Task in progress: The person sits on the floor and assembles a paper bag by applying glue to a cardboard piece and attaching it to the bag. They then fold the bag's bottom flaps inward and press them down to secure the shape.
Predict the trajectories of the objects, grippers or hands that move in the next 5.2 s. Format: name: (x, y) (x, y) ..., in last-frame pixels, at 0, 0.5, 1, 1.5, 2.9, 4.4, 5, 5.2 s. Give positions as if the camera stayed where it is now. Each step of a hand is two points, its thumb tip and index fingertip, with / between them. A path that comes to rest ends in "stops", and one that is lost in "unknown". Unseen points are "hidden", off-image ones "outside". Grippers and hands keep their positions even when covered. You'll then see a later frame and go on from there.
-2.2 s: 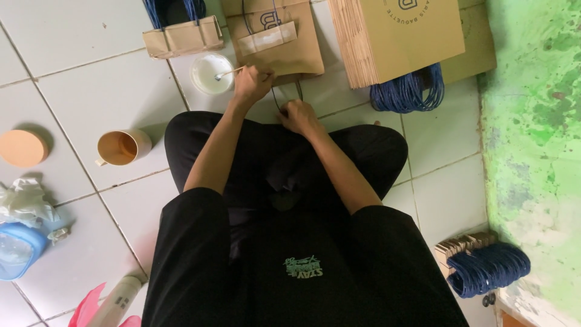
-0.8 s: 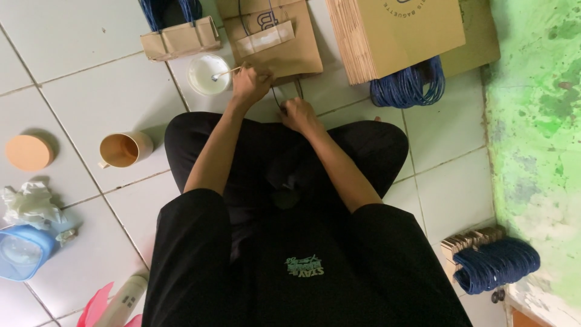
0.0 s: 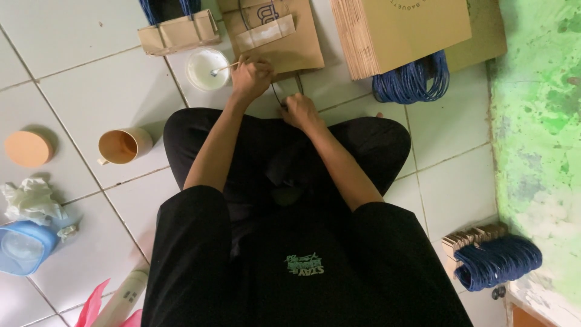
left hand: (272, 73)/(273, 73) (274, 72)/(274, 73) (271, 74)/(273, 75) (272, 74)/(274, 75) (271, 74)/(274, 76) (262, 76)/(269, 74) stops
right hand: (278, 110)/(290, 115) (278, 113)/(288, 112) (280, 112)/(286, 110) (280, 109)/(291, 114) (301, 86)/(303, 91) (298, 78)/(298, 79) (283, 88)/(268, 71) (299, 95)/(275, 68)

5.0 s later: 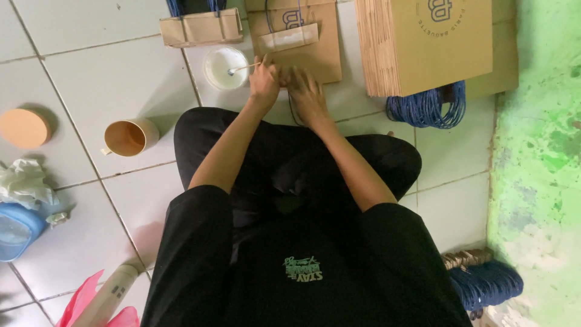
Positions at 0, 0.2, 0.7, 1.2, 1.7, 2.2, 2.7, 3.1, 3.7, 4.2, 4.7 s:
brown paper bag with blue logo: (296, 33) (294, 32) (294, 32) (293, 26) (294, 25) (294, 24) (296, 24) (296, 21) (295, 20) (295, 20) (293, 15)
left hand: (274, 78)/(276, 79) (276, 81)/(276, 74) (283, 81)/(280, 76) (273, 73)/(276, 68) (279, 81)/(281, 70) (278, 82)/(276, 74) (276, 74)/(278, 69) (273, 69)/(277, 68) (273, 68)/(275, 63) (271, 69)/(274, 66) (273, 69)/(277, 58)
right hand: (296, 94)/(284, 75) (311, 103)/(291, 74) (295, 97)/(281, 74) (281, 86)/(285, 60) (285, 68)/(287, 49) (287, 73)/(290, 57) (286, 79)/(290, 60) (284, 75)/(293, 58) (279, 76)/(293, 60) (278, 72)/(292, 56) (286, 65)/(295, 56)

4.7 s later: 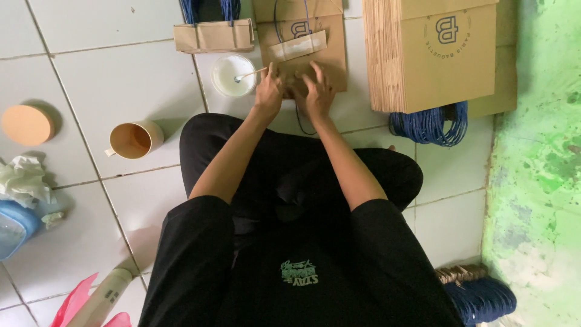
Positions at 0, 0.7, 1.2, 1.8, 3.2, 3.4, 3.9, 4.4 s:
brown paper bag with blue logo: (300, 35) (301, 30) (299, 29) (301, 32) (297, 39) (303, 38) (380, 38) (327, 33)
blue cord handle with cardboard strip: (302, 119) (302, 119) (302, 119) (302, 119) (309, 120) (313, 119) (319, 113) (325, 108)
blue cord handle with glued cardboard strip: (297, 43) (297, 43) (297, 43) (297, 43) (303, 51) (307, 50) (334, 54) (303, 58)
left hand: (277, 86)/(282, 76) (283, 88)/(280, 74) (281, 89)/(280, 77) (293, 85)/(279, 65) (284, 75)/(274, 55) (292, 76)/(280, 60) (306, 72)/(289, 56) (289, 71)/(273, 54)
right hand: (290, 83)/(300, 75) (297, 106)/(298, 88) (281, 96)/(286, 76) (303, 107)/(302, 94) (327, 85)/(346, 74) (338, 80)/(351, 71) (377, 74)/(383, 66) (327, 102)/(329, 89)

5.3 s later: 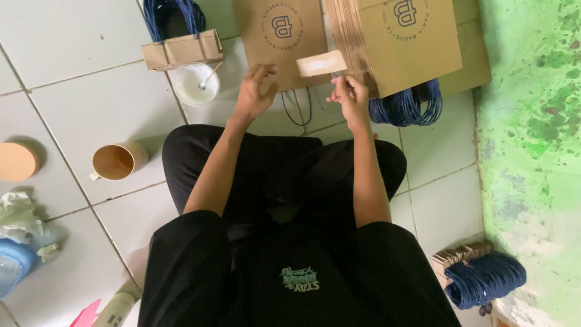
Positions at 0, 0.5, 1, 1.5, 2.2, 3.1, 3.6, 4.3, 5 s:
brown paper bag with blue logo: (282, 33) (284, 35) (281, 25) (279, 21) (278, 22) (281, 30) (278, 30) (272, 31) (272, 32)
blue cord handle with cardboard strip: (297, 105) (297, 105) (289, 84) (284, 62) (296, 75) (303, 85) (298, 88) (283, 94) (283, 95)
blue cord handle with glued cardboard strip: (322, 66) (355, 51) (352, 54) (321, 109) (291, 108) (294, 86) (289, 93) (285, 96) (285, 97)
left hand: (278, 83)/(278, 68) (284, 98)/(290, 97) (268, 65)/(270, 65) (263, 52)/(259, 51) (272, 63)/(271, 62) (280, 74)/(278, 72) (271, 76)/(275, 73) (257, 77)/(262, 78) (260, 75)/(264, 72)
right hand: (340, 77)/(332, 80) (356, 68)/(349, 66) (347, 74)/(347, 70) (334, 132)/(336, 138) (303, 123)/(300, 127) (281, 99)/(281, 104) (280, 108)/(282, 102) (299, 98)/(301, 101) (294, 98)/(301, 96)

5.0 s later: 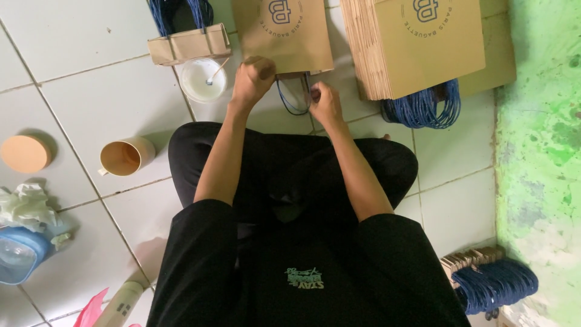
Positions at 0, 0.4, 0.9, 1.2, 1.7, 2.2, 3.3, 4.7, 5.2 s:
left hand: (269, 71)/(273, 68) (268, 74)/(272, 72) (266, 74)/(273, 71) (267, 74)/(272, 70) (266, 74)/(271, 74) (276, 88)/(279, 89) (291, 122)/(291, 111) (262, 70)/(263, 71) (262, 72)/(261, 73)

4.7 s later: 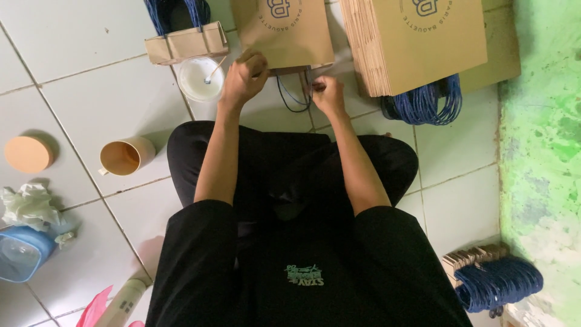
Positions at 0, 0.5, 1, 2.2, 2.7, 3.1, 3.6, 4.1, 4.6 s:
brown paper bag with blue logo: (281, 24) (281, 25) (282, 25) (281, 26) (280, 26) (279, 24) (277, 18) (265, 5) (276, 16)
blue cord handle with cardboard strip: (292, 88) (292, 89) (293, 89) (292, 90) (291, 93) (291, 93) (282, 95) (273, 90) (276, 108)
blue cord handle with glued cardboard strip: (295, 93) (295, 93) (295, 94) (294, 94) (294, 93) (293, 92) (283, 94) (273, 88) (275, 105)
left hand: (263, 69)/(263, 70) (262, 71)/(261, 72) (262, 73)/(261, 72) (264, 71)/(261, 72) (276, 84)/(270, 70) (265, 71)/(269, 77) (259, 68)/(265, 65) (259, 71)/(260, 66) (267, 91)/(268, 73)
right hand: (311, 88)/(310, 86) (306, 86)/(310, 89) (310, 86)/(310, 89) (310, 88)/(309, 88) (308, 89)/(309, 83) (307, 88)/(306, 89) (297, 89)/(284, 78) (277, 79)/(262, 61) (276, 90)/(266, 75)

